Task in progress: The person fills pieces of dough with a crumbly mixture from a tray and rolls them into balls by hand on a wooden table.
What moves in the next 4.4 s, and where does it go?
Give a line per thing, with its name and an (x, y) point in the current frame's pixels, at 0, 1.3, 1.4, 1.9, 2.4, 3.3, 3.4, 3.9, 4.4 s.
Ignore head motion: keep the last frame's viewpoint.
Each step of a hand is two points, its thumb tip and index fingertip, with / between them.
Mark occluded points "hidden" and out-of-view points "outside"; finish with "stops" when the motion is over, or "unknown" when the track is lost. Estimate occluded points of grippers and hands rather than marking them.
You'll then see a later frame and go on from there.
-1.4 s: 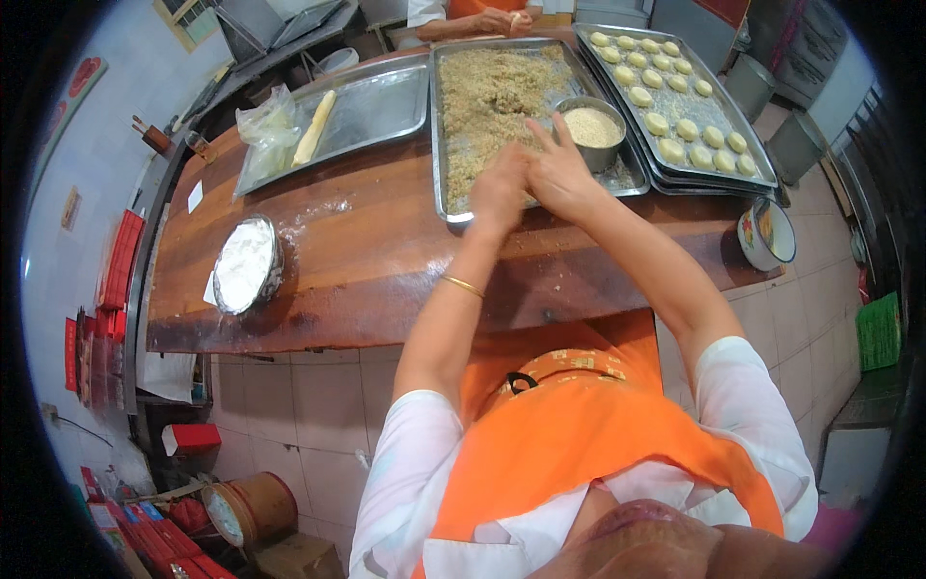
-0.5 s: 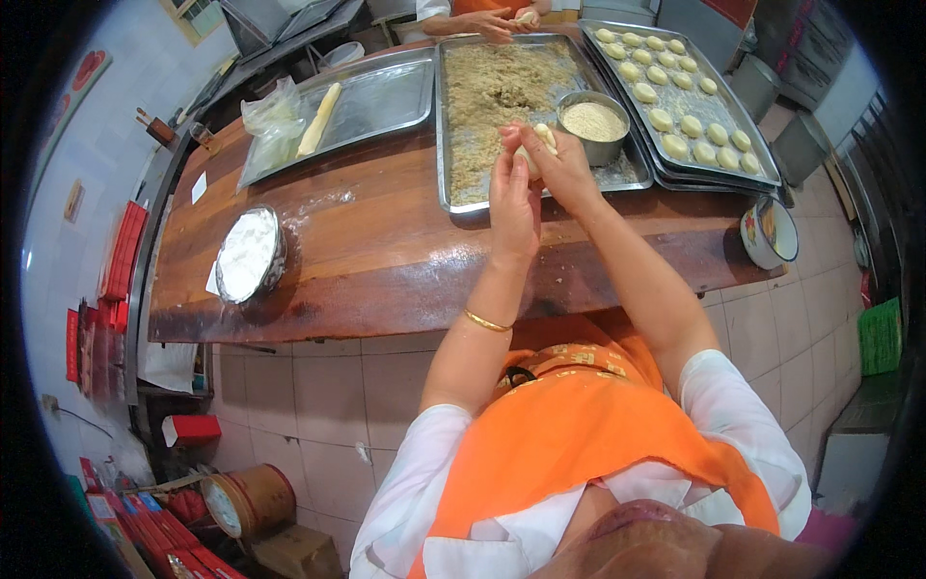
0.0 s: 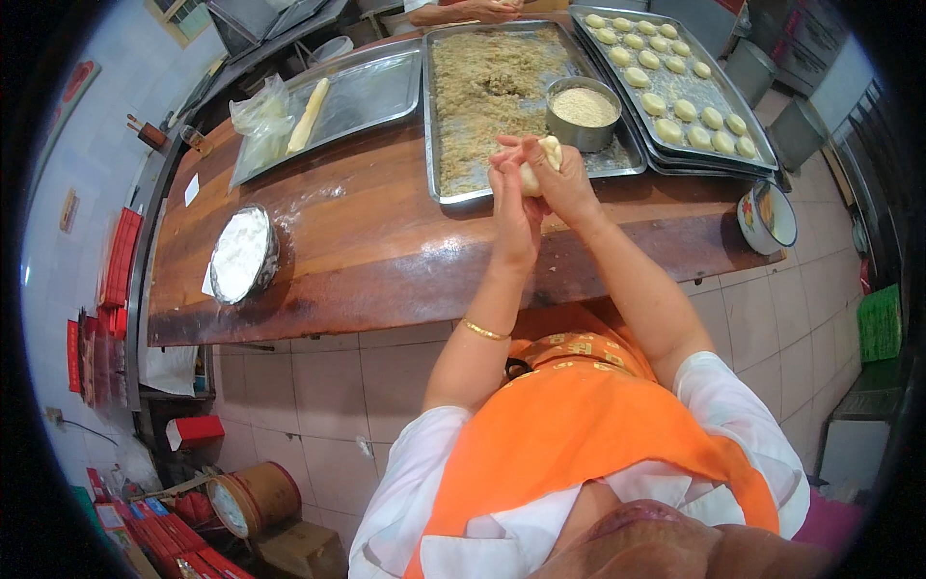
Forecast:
round filled dough ball: (530, 177) (547, 194) (549, 195) (555, 203) (556, 201) (554, 204) (557, 205) (555, 209) (535, 207)
small dough scrap: (551, 149) (582, 168) (585, 169) (587, 177) (587, 167) (589, 169) (590, 171) (584, 173) (572, 178)
left hand: (497, 162)/(527, 150) (530, 190)/(555, 180) (521, 188)/(555, 181) (526, 193)/(559, 192) (545, 199)/(550, 190) (545, 204)/(549, 177) (537, 201)/(556, 196) (548, 205)/(552, 197) (521, 198)/(531, 190)
right hand: (521, 142)/(497, 151) (552, 153)/(506, 172) (560, 153)/(511, 173) (564, 150)/(513, 187) (565, 153)/(515, 185) (569, 156)/(522, 187) (574, 145)/(523, 180) (565, 159)/(523, 200) (538, 182)/(549, 184)

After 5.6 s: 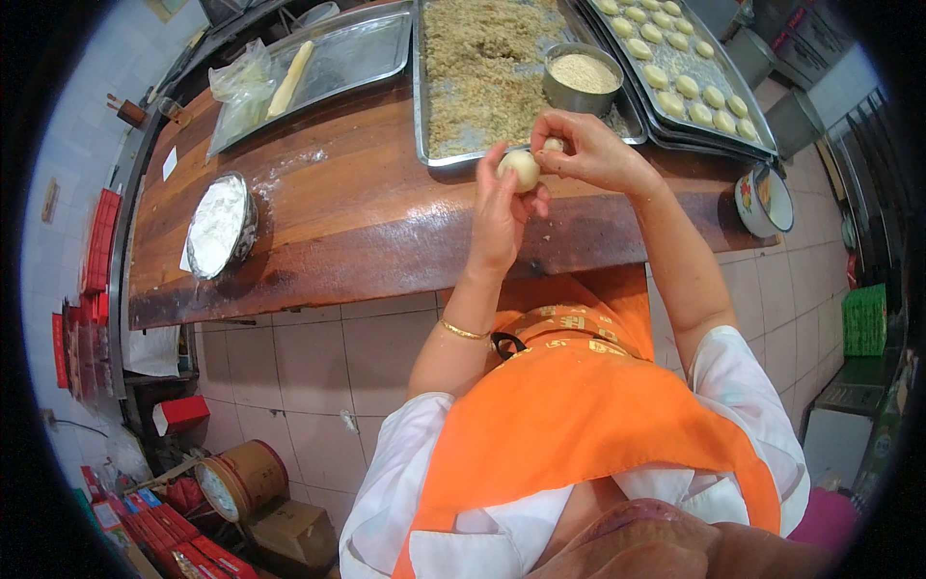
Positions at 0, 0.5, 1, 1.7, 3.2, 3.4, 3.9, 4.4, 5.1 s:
round filled dough ball: (518, 171) (515, 180) (522, 190) (428, 238) (448, 234) (447, 233) (455, 234) (456, 233) (527, 222)
small dough scrap: (553, 146) (545, 156) (543, 168) (471, 181) (482, 219) stops
left hand: (488, 157)/(518, 150) (483, 163)/(512, 166) (505, 169)/(520, 170) (454, 235)/(439, 217) (425, 196)/(401, 169) (421, 193)/(399, 172) (436, 202)/(406, 166) (441, 240)/(424, 204) (481, 219)/(504, 208)
right hand: (539, 155)/(544, 149) (533, 169)/(535, 158) (531, 174)/(531, 163) (463, 193)/(459, 182) (565, 235)/(559, 220) (567, 239)/(561, 226) (567, 246)/(561, 234) (583, 258)/(577, 246) (521, 262)/(524, 192)

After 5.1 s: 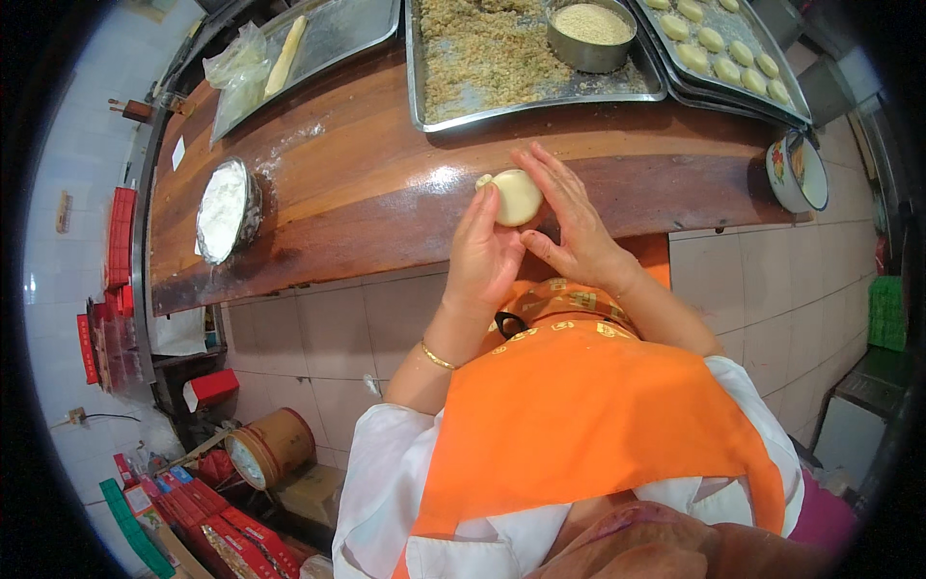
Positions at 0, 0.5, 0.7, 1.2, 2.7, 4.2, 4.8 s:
round filled dough ball: (514, 197) (539, 204) (546, 200) (550, 169) (720, 14) stops
left hand: (480, 187)/(506, 173) (479, 182)/(532, 169) (519, 188)/(543, 177) (540, 174)/(537, 158) (621, 64)/(635, 31) (580, 276)/(613, 233) (609, 152)/(609, 121)
right hand: (524, 233)/(524, 157) (572, 219)/(530, 166) (565, 218)/(540, 164) (562, 191)/(553, 138) outside (689, 199)/(683, 189) (714, 205)/(709, 189)

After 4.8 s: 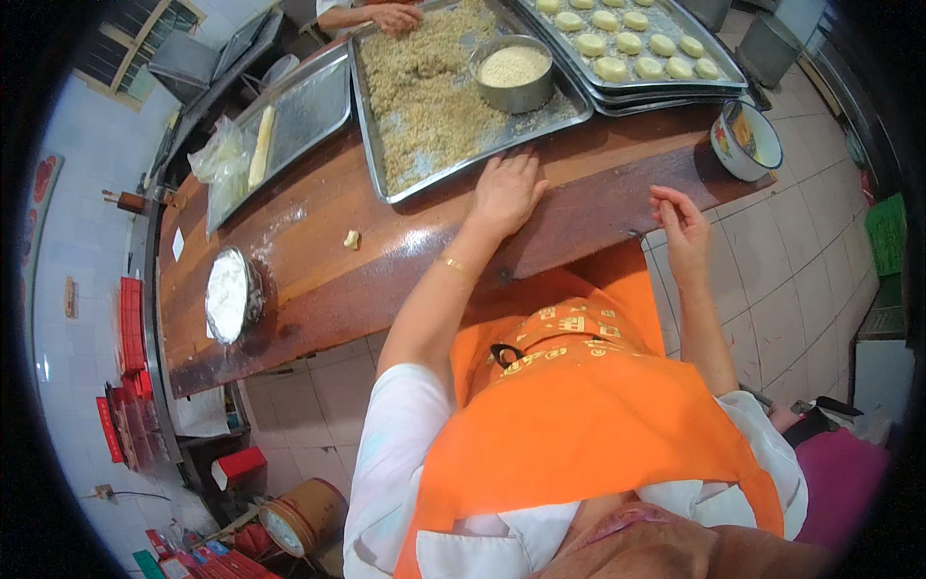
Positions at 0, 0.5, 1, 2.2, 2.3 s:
left hand: (555, 182)/(549, 153) (424, 95)/(408, 70) (462, 239)/(465, 221) (426, 305)/(409, 279) (425, 302)/(408, 275)
right hand: (662, 201)/(654, 188) (501, 83)/(466, 87) (630, 171)/(624, 157) (647, 206)/(650, 185) (646, 206)/(650, 184)

